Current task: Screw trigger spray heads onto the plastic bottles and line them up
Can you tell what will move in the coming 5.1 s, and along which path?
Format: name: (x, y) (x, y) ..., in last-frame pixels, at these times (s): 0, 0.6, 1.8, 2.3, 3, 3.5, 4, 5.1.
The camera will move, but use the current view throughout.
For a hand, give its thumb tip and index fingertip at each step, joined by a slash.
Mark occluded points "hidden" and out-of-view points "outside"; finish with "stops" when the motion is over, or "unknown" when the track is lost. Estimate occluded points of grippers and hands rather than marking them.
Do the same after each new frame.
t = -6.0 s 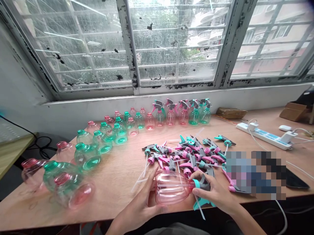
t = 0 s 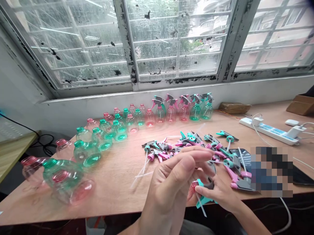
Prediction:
clear pink plastic bottle: (190, 190) hidden hidden hidden (175, 190) (175, 190) (173, 185) (142, 162)
teal and grey spray head: (205, 190) (207, 189) hidden (213, 200) (206, 188) (205, 187) (204, 186) (184, 156)
left hand: (190, 157)/(215, 158) (200, 176)/(206, 185) (211, 196)/(213, 204) (208, 190)/(217, 204) (163, 194)/(162, 200) (159, 182)/(159, 166) (168, 205)/(162, 165) (134, 166)/(136, 157)

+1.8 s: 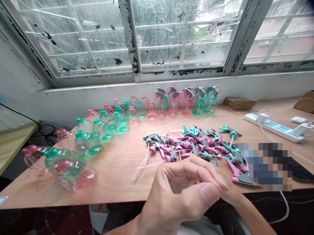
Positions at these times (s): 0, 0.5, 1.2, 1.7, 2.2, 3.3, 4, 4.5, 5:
clear pink plastic bottle: hidden hidden (176, 181) (176, 182) (174, 177) (143, 155) (150, 158) (159, 160) (151, 159)
teal and grey spray head: hidden (215, 193) (207, 181) (207, 180) (206, 179) (187, 149) (185, 184) stops
pink and grey spray head: hidden hidden hidden hidden hidden hidden hidden (208, 145) (230, 153)
left hand: (228, 193)/(229, 201) (222, 185)/(233, 200) (166, 186)/(164, 191) (160, 174)/(160, 159) (169, 196)/(163, 158) (136, 158)/(137, 149) (143, 162)/(143, 149) (149, 166)/(148, 149) (139, 163)/(143, 150)

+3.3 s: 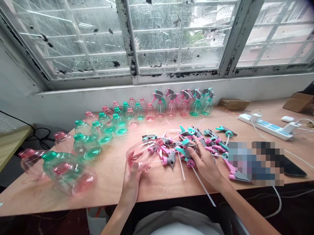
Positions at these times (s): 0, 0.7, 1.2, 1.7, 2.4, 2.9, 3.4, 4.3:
clear pink plastic bottle: (144, 155) (151, 159) (159, 160) (151, 159) (162, 167) (151, 159) (161, 166) (171, 175)
teal and grey spray head: (186, 149) (188, 184) stops
pink and grey spray head: hidden hidden (206, 144) (227, 151) (202, 165) (216, 158) (202, 166) (201, 176)
left hand: (137, 159)/(137, 150) (144, 162)/(144, 150) (150, 166)/(148, 150) (140, 164)/(143, 151) (149, 172)/(150, 154) (140, 163)/(143, 151) (150, 171)/(150, 153) (169, 192)/(155, 152)
right hand: (191, 147)/(191, 137) (194, 153)/(195, 151) (204, 143)/(203, 140) (227, 150)/(224, 147) (203, 162)/(198, 156) (218, 156)/(219, 159) (203, 164)/(199, 156) (192, 175)/(190, 170)

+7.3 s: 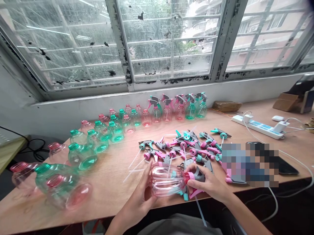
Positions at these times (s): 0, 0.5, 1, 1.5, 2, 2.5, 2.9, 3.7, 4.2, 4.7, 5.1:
left hand: (159, 191)/(151, 162) (161, 195)/(149, 161) (162, 195)/(149, 161) (163, 199)/(152, 161) (163, 199)/(151, 161) (163, 197)/(149, 160) (162, 197)/(151, 161) (162, 197)/(151, 161) (161, 198)/(150, 162) (163, 200)/(150, 162) (161, 195)/(150, 161)

